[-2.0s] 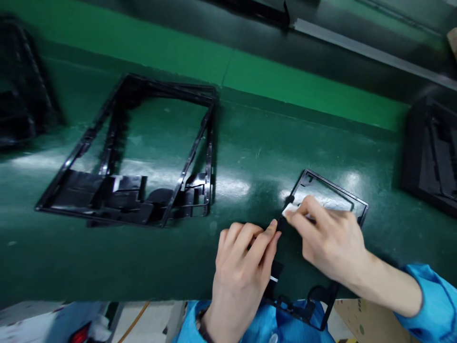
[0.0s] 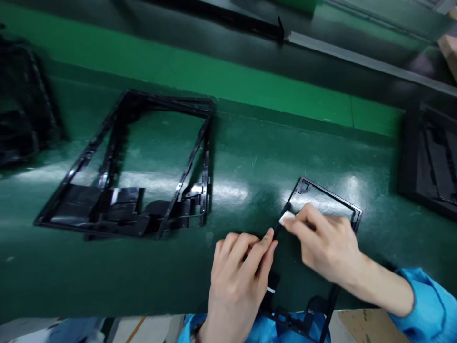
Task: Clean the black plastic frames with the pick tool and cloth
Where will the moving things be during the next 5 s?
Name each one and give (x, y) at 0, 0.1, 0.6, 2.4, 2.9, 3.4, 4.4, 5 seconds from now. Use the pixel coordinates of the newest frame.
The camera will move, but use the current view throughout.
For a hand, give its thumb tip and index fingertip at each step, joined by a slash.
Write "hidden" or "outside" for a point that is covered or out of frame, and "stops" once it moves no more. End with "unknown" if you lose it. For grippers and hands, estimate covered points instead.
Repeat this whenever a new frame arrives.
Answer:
black plastic frame: (308, 259) (307, 259) (307, 259) hidden (308, 255) (308, 253) (329, 262) (377, 269)
small white cloth: (286, 219) (295, 201) (300, 199) (320, 198) (332, 192) (323, 194) (337, 196) (406, 199)
right hand: (306, 217)/(289, 218) (308, 215)/(291, 216) (313, 207)/(294, 208) (330, 193)/(321, 191) (337, 193)/(333, 189) (332, 194)/(324, 193) (347, 198)/(338, 198) (398, 200)/(393, 201)

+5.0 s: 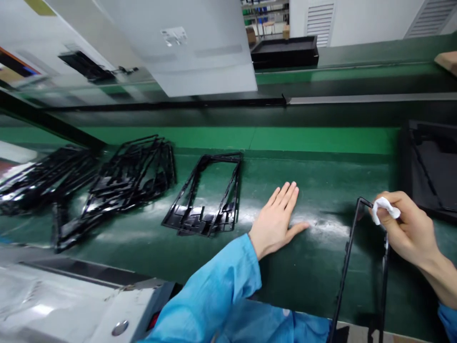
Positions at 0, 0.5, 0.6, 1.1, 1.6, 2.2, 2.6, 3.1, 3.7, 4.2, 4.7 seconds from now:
black plastic frame: (365, 276) (355, 274) (353, 274) (345, 272) (344, 279) (347, 273) (347, 273) (336, 261) (323, 216) (324, 218) (327, 219)
small white cloth: (383, 209) (366, 219) (363, 220) (350, 229) (354, 222) (348, 230) (346, 244) (353, 268) (319, 223) (286, 210) (289, 238)

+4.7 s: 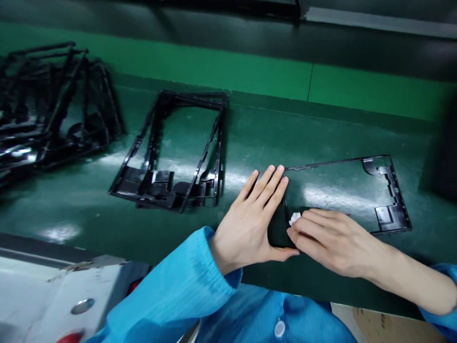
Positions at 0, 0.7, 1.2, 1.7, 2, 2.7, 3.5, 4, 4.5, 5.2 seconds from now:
black plastic frame: (344, 200) (345, 201) (347, 202) (344, 202) (343, 203) (343, 204) (327, 201) (328, 200) (333, 235) (306, 262)
small white cloth: (294, 219) (294, 229) (294, 228) (295, 227) (293, 237) hidden hidden hidden (301, 222) (302, 201)
left hand: (300, 252)/(288, 180) (300, 254)/(290, 179) (299, 250)/(293, 180) (301, 255)/(292, 179) (298, 249)/(292, 180) (298, 251)/(293, 181) (271, 224)/(279, 190) (269, 222)/(280, 190) (261, 216)/(285, 196) (285, 264)/(280, 237)
right hand: (295, 236)/(297, 241) (293, 243)/(301, 249) (297, 242)/(305, 250) (301, 234)/(301, 245) (294, 242)/(305, 255) (292, 244)/(300, 250) (273, 211)/(279, 224) (269, 212)/(279, 227) (309, 221)/(297, 233) (302, 199)/(297, 197)

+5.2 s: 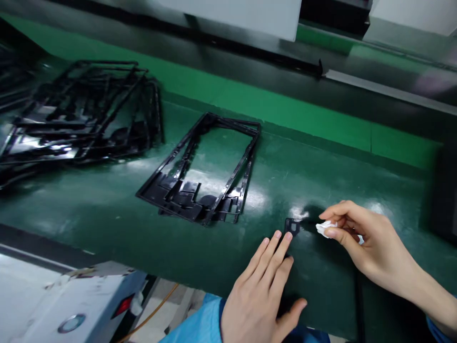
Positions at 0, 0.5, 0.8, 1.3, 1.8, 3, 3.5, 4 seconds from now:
black plastic frame: (321, 291) (318, 288) (317, 291) (318, 300) (318, 302) (316, 305) stops
small white cloth: (326, 228) (302, 220) (293, 218) (290, 229) (288, 245) (289, 237) hidden hidden
left hand: (302, 291)/(296, 261) (278, 288)/(289, 251) (271, 293)/(287, 256) (271, 293)/(286, 255) (274, 293)/(288, 256) stops
right hand: (325, 226)/(322, 224) (312, 225)/(299, 227) (302, 222)/(294, 230) (300, 228)/(297, 243) (299, 235)/(294, 249) (303, 235)/(296, 246) (301, 234)/(296, 245) (297, 236)/(296, 245)

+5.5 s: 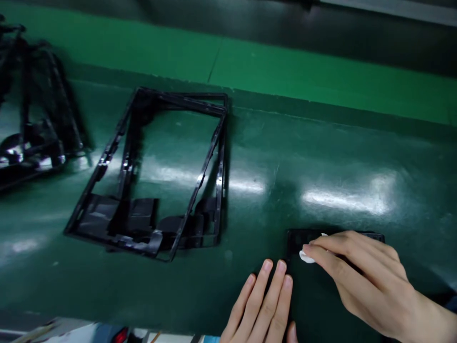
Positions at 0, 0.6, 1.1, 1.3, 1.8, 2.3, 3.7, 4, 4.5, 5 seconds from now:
black plastic frame: (337, 300) (334, 314) (334, 320) (334, 319) (340, 329) (343, 331) (336, 316) (336, 320) (333, 332) (335, 340)
small white cloth: (307, 255) (303, 261) (289, 248) (290, 240) (289, 259) hidden (297, 248) (299, 254) (294, 277) (295, 298)
left hand: (283, 313)/(293, 275) (283, 315)/(294, 275) (285, 315)/(294, 275) (287, 314)/(293, 274) (288, 314)/(292, 276) (289, 317)/(294, 277) outside/(282, 326) outside/(283, 328) outside/(286, 329) outside/(287, 325)
right hand: (332, 260)/(305, 251) (329, 253)/(296, 254) (309, 250)/(302, 258) (305, 253)/(300, 258) (319, 263)/(302, 268) (324, 260)/(307, 265) (323, 251)/(303, 251) (326, 261)/(304, 261) (328, 271)/(307, 270) (325, 291)/(304, 286)

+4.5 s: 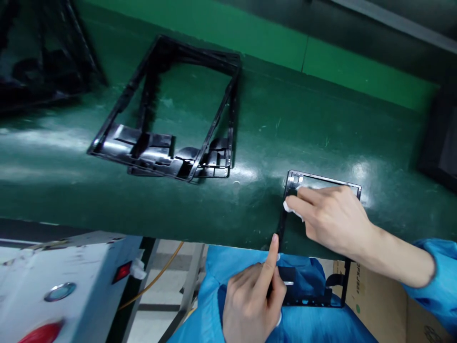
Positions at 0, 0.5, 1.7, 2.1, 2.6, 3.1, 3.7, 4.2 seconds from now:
black plastic frame: (315, 238) (316, 242) (317, 244) (316, 246) (316, 246) (316, 247) (316, 249) (319, 252)
small white cloth: (288, 206) (288, 219) (290, 211) (286, 227) (286, 224) (286, 229) (283, 245) (334, 248)
right hand: (314, 198)/(297, 201) (311, 209)/(295, 213) (304, 221)/(293, 223) (301, 223)/(293, 226) (304, 221)/(294, 224) (301, 227)/(293, 230) (304, 241)/(294, 250) (326, 244)/(323, 243)

